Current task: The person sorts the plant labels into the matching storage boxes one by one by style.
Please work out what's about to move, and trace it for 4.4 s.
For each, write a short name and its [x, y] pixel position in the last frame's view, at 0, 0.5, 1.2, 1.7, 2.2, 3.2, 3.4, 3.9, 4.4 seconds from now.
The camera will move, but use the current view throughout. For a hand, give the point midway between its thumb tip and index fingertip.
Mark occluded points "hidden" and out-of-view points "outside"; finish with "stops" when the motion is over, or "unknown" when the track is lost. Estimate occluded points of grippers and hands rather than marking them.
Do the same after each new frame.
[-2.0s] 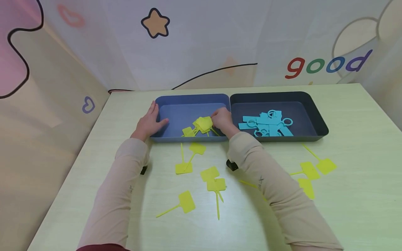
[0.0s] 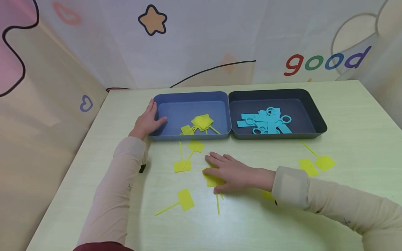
yellow T-shaped plant label: [214, 182] [216, 180] [216, 179] [218, 179] [220, 170] [203, 114] [203, 115] [203, 122] [203, 123]
right hand: [210, 178] [214, 179] [214, 178] [220, 169] [220, 161] [209, 115] stops

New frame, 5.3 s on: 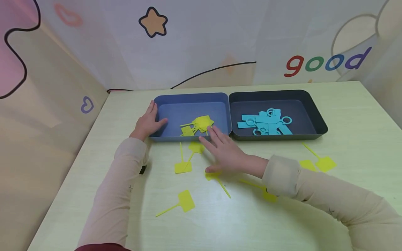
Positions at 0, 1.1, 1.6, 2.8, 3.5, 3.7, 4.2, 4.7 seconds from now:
yellow T-shaped plant label: [212, 175] [214, 173] [216, 174] [220, 172] [222, 167] [220, 164] [206, 129] [196, 110]
right hand: [204, 152] [216, 171] [218, 172] [222, 171] [224, 163] [223, 157] [212, 126] [204, 111]

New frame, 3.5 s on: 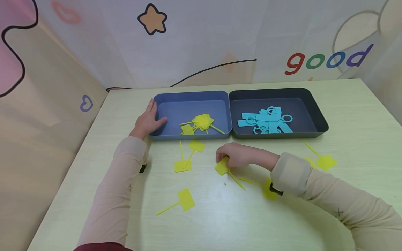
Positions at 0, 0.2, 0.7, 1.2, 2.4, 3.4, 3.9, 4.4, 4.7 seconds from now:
yellow T-shaped plant label: [222, 166] [220, 162] [206, 128] [196, 109] [201, 122] stops
right hand: [224, 162] [223, 156] [212, 124] [204, 109] [205, 116] [188, 183] [189, 191] stops

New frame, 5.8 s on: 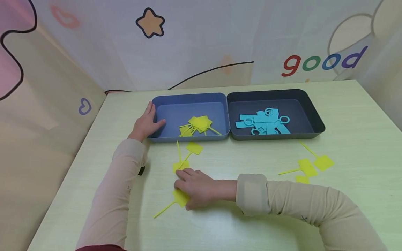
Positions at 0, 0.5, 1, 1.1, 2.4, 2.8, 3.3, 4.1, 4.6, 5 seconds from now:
yellow T-shaped plant label: [182, 198] [179, 197] [179, 196] [179, 196] [197, 124] stops
right hand: [185, 193] [184, 191] [185, 189] [185, 188] [204, 121] [204, 124] [202, 121] [181, 164] [182, 168] [183, 167]

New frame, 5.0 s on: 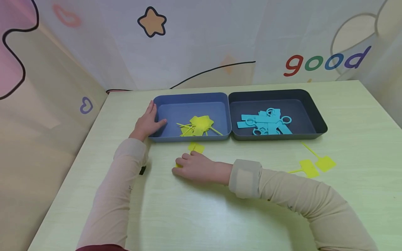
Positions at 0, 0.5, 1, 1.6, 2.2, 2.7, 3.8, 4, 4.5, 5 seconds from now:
yellow T-shaped plant label: [179, 165] [178, 165] [180, 161] [191, 171] [190, 160] [193, 125] [199, 123] stops
yellow T-shaped plant label: [196, 148] [196, 148] [198, 147] [218, 155] [220, 165] stops
right hand: [184, 167] [182, 167] [185, 163] [191, 163] [192, 150] [200, 123] [205, 123] [205, 123] [202, 122] [204, 148]

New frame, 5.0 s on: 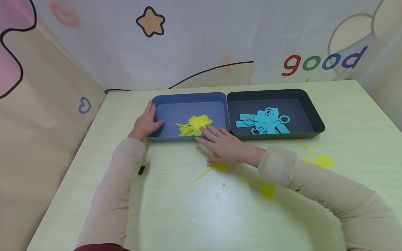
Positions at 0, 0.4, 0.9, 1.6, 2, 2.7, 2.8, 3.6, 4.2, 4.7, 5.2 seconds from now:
yellow T-shaped plant label: [219, 166] [219, 166] [218, 163] [217, 162] [218, 161] [212, 148] [210, 141] [202, 122] stops
right hand: [203, 148] [211, 162] [216, 162] [216, 162] [218, 158] [214, 142] [213, 136] [210, 120] [212, 121] [211, 123] [234, 110]

